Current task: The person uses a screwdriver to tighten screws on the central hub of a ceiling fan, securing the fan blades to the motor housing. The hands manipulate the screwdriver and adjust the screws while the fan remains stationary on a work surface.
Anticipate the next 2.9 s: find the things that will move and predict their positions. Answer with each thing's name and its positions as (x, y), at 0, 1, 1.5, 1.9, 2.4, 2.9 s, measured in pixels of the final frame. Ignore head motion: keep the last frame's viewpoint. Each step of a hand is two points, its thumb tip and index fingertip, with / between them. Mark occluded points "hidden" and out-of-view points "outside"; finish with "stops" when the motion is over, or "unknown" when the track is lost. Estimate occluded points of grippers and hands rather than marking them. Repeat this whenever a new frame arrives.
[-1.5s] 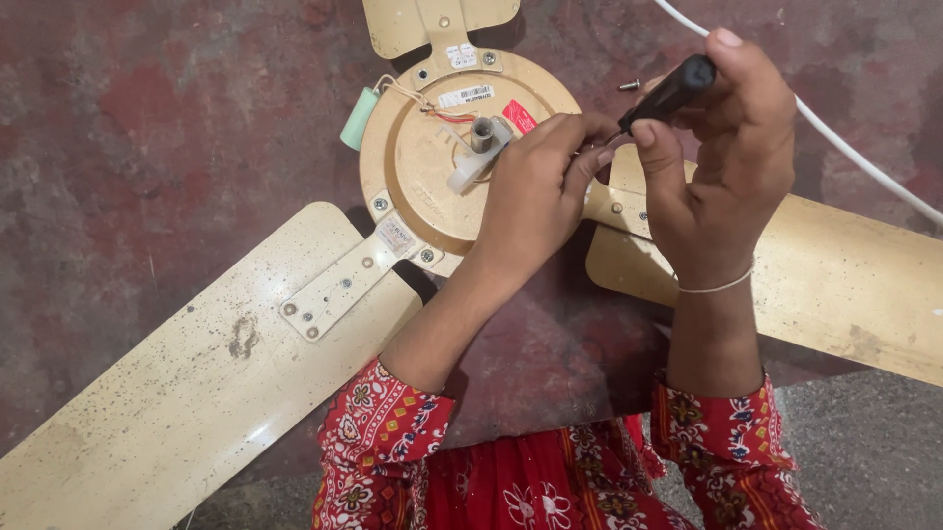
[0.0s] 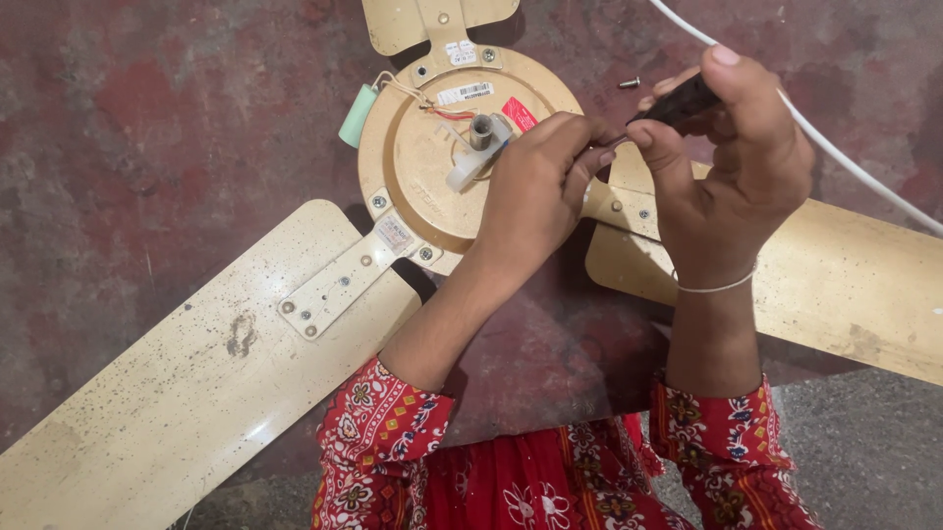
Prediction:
right hand: (633, 117)/(711, 57) (650, 110)/(721, 56) (655, 108)/(734, 50) (640, 123)/(724, 67) (661, 112)/(741, 57) (660, 123)/(729, 80)

